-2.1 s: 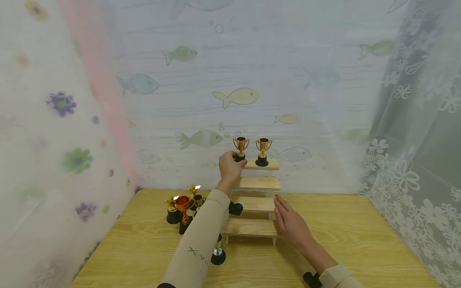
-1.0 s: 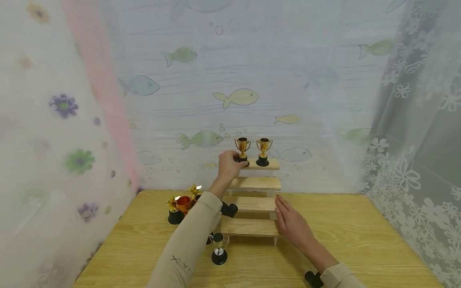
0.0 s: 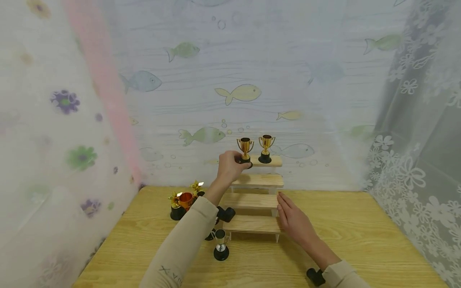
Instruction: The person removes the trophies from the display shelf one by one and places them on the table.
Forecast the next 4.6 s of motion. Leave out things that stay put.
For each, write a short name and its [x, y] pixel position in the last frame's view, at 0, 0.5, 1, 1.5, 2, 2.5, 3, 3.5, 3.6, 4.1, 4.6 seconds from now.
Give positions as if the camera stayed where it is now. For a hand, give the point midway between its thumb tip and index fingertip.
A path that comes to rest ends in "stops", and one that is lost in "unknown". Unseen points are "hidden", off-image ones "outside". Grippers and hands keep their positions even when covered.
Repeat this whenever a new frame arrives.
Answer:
small gold trophy cup with black base: [246, 151] [245, 155] [246, 161] [245, 171] [247, 186] [253, 199] [258, 210] [266, 226] [268, 228] [275, 240] [280, 248]
left hand: [246, 161] [246, 164] [248, 171] [247, 182] [250, 197] [254, 210] [259, 219] [267, 236] [267, 238] [274, 250] [278, 259]

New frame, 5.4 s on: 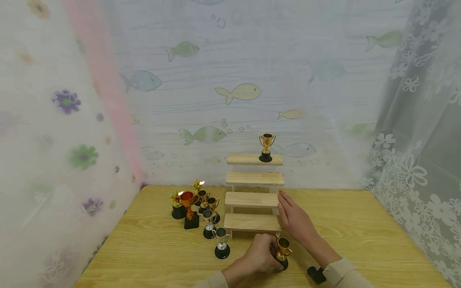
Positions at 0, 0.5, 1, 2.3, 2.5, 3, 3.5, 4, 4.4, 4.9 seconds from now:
left hand: [280, 262] [281, 264] [274, 256] [261, 205] [261, 199] [258, 182] [257, 168] [258, 157] [260, 153] [261, 153]

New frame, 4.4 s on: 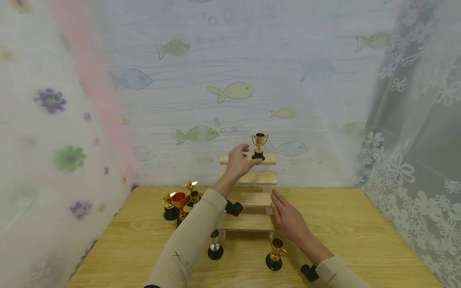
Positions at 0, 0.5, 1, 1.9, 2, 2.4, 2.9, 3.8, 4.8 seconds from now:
small gold trophy cup with black base: [259, 146] [259, 146] [260, 146] [259, 146] [258, 146] [257, 145] [257, 144] [259, 158] [255, 177]
left hand: [253, 152] [254, 152] [258, 152] [258, 152] [257, 152] [258, 152] [258, 150] [259, 165] [256, 185]

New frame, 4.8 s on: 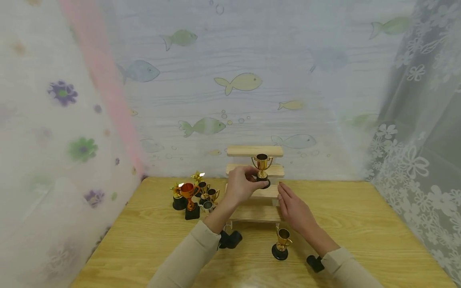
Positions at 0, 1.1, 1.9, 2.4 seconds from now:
small gold trophy cup with black base: [262, 170] [265, 211] [262, 231] hidden
left hand: [263, 178] [264, 219] [261, 239] unknown

